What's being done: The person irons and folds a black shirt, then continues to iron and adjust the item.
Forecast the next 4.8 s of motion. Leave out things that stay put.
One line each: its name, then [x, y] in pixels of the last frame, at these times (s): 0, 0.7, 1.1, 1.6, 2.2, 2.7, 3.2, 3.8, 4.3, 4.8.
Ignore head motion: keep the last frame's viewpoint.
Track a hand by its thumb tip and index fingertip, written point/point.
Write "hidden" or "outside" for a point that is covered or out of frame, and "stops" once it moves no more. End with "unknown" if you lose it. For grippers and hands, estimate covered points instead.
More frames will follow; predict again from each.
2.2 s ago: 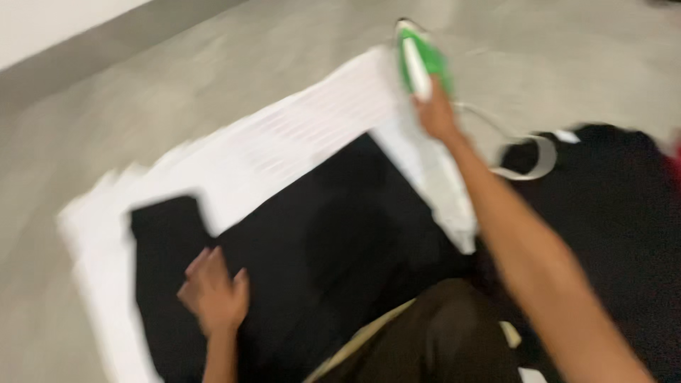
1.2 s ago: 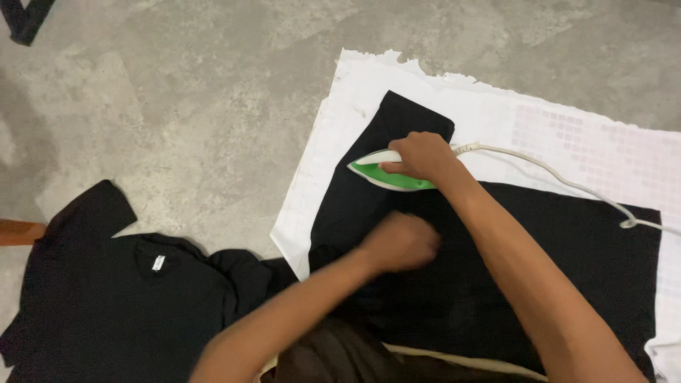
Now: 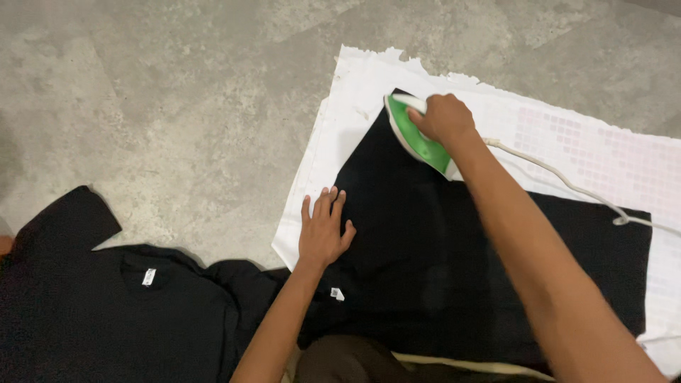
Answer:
green and white corded iron: [421, 134] [414, 150] [419, 144] [424, 161] [432, 118] [429, 199] [384, 213] [379, 222] [379, 222] [531, 246]
left hand: [350, 221]/[344, 194] [349, 221]/[342, 191] [349, 221]/[342, 193] [349, 221]/[342, 193] [348, 221]/[343, 192] [340, 216]/[333, 190] [333, 257]/[340, 242] [326, 257]/[331, 246] [324, 257]/[330, 245] [317, 258]/[322, 250]
right hand: [407, 109]/[432, 111] [398, 142]/[416, 131] [406, 139]/[426, 128] [411, 171]/[429, 154] [412, 101]/[445, 109] [409, 188]/[436, 184] [362, 204]/[387, 196] [362, 226]/[381, 210] [354, 231]/[375, 214] [512, 244]/[536, 241]

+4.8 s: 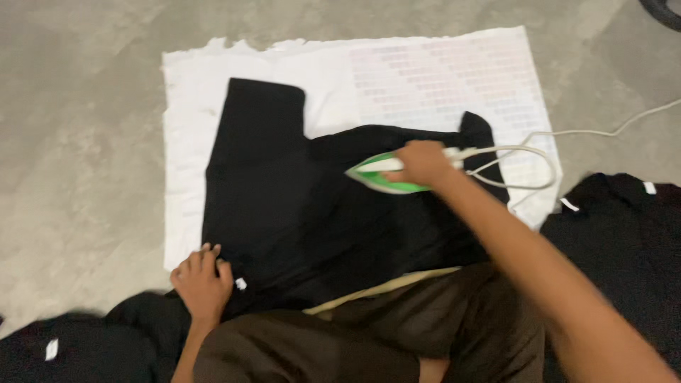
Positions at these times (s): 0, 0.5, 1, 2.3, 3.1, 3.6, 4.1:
green and white corded iron: [399, 171] [454, 179] [442, 204] [402, 158] [396, 149] [377, 152] [329, 171]
left hand: [215, 262]/[218, 252] [305, 168]/[309, 160] [466, 114]/[466, 115] [276, 202]/[250, 162] [506, 220]/[510, 202] [381, 219]/[383, 211] [258, 231]/[243, 160]
right hand: [381, 176]/[404, 165] [440, 179]/[457, 177] [408, 219]/[420, 208] [381, 150]/[404, 146] [374, 151]/[396, 147] [354, 149]/[378, 145] [303, 172]/[333, 164]

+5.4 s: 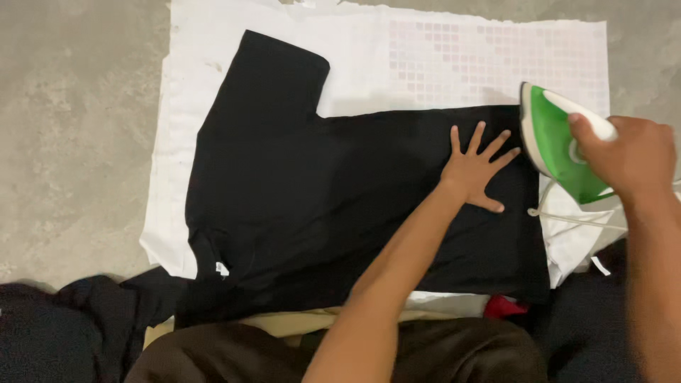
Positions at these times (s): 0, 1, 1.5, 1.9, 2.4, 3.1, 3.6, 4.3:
green and white corded iron: [569, 141] [348, 175] [385, 152] [433, 170] [413, 178] [391, 164] [402, 171] [392, 181]
left hand: [503, 213]/[518, 149] [282, 225]/[261, 158] [261, 196]/[228, 150] [220, 186]/[214, 183] [204, 186]/[194, 189] [309, 222]/[323, 193] [314, 196]/[317, 185] [252, 176]/[247, 161]
right hand: [575, 117]/[606, 154] [327, 181]/[356, 167] [358, 140]/[388, 141] [416, 155]/[449, 166] [394, 165]/[426, 173] [369, 155]/[403, 156] [383, 158]/[414, 163] [369, 174]/[404, 178]

